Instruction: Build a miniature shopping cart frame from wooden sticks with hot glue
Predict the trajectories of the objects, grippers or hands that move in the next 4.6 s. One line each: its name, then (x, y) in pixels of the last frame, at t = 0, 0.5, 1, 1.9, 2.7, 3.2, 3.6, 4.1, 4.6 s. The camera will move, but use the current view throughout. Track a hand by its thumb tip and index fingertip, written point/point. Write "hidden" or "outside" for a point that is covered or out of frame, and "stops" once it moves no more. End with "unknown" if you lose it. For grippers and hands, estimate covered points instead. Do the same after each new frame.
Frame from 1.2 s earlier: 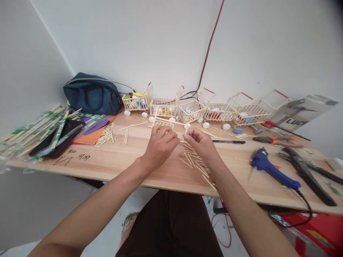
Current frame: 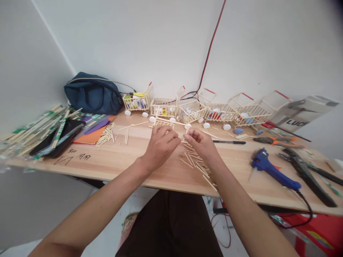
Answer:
rectangular wooden stick frame: (171, 127) (171, 128) (169, 131) (167, 134) (167, 140) stops
left hand: (179, 140)/(179, 143) (179, 143)/(181, 145) (148, 127)/(151, 128) (159, 136)/(156, 138) (154, 147)/(151, 149) (155, 147)/(151, 149) (158, 145)/(154, 148) (161, 147)/(157, 146) (164, 147)/(162, 144)
right hand: (184, 136)/(187, 138) (183, 136)/(187, 139) (183, 137)/(188, 139) (187, 134)/(187, 139) (190, 132)/(190, 138) (187, 136)/(188, 140) (184, 139)/(186, 141) stops

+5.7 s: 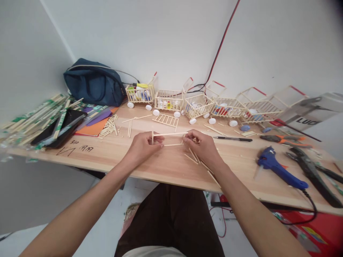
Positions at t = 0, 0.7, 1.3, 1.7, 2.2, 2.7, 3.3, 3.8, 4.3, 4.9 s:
rectangular wooden stick frame: (169, 139) (169, 142) (169, 143) (169, 143) (169, 142) (169, 142) (169, 142) (172, 134) (172, 132) (168, 130)
left hand: (163, 146)/(163, 140) (161, 148)/(163, 150) (160, 148)/(162, 151) (164, 148)/(163, 143) (161, 140)/(159, 142) (160, 141)/(160, 140) (160, 140)/(160, 140) (167, 142)/(165, 138) (172, 141)/(170, 138) (169, 139)/(168, 136)
right hand: (184, 139)/(185, 141) (183, 142)/(184, 143) (184, 142)/(184, 144) (184, 142)/(184, 144) (184, 142)/(184, 143) (184, 142)/(185, 144) (184, 142)/(184, 144) (186, 137)/(189, 141) (198, 129)/(196, 134) (193, 153)/(196, 156)

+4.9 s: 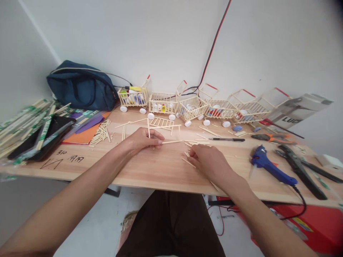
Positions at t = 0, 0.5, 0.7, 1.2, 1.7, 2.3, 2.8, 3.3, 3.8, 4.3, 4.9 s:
rectangular wooden stick frame: (164, 135) (160, 131) (160, 131) (161, 131) (160, 130) (159, 130) (159, 129) (159, 128) (159, 130) (160, 131) (162, 133)
pile of short wooden sticks: (194, 156) (194, 156) (194, 156) (199, 150) (195, 146) (192, 143) (191, 142) (192, 135) stops
left hand: (166, 144)/(164, 141) (164, 138)/(161, 136) (164, 138)/(161, 136) (163, 138)/(161, 136) (163, 138)/(161, 136) (162, 137)/(159, 135) (161, 137)/(159, 135) (162, 136)/(159, 134) (162, 137)/(159, 136) (163, 139)/(160, 137) (164, 141)/(162, 139)
right hand: (190, 157)/(193, 160) (194, 145)/(194, 148) (201, 152)/(202, 156) (198, 166)/(195, 141) (194, 151)/(192, 137) (191, 152)/(186, 139) (185, 147)/(183, 143) (187, 136)/(186, 135) (202, 138)/(200, 140) (197, 142)/(196, 146) (178, 136)/(180, 137)

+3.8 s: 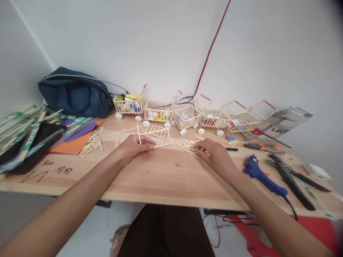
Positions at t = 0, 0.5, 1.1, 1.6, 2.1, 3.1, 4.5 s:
rectangular wooden stick frame: (154, 139) (155, 141) (157, 143) (159, 144) (160, 145) (158, 155) (156, 150)
short wooden stick: hidden hidden (173, 143) (174, 141) (173, 142) (181, 142) (190, 134)
left hand: (157, 147)/(154, 145) (158, 150)/(155, 147) (158, 151)/(157, 149) (159, 152)/(158, 149) (159, 154)/(159, 151) (159, 161)/(154, 154) (148, 146)/(149, 150)
right hand: (197, 148)/(195, 150) (192, 152)/(191, 155) (173, 146)/(175, 147) (175, 144)/(176, 147) (173, 146)/(173, 149) (183, 140)/(185, 145) (190, 136)/(192, 142)

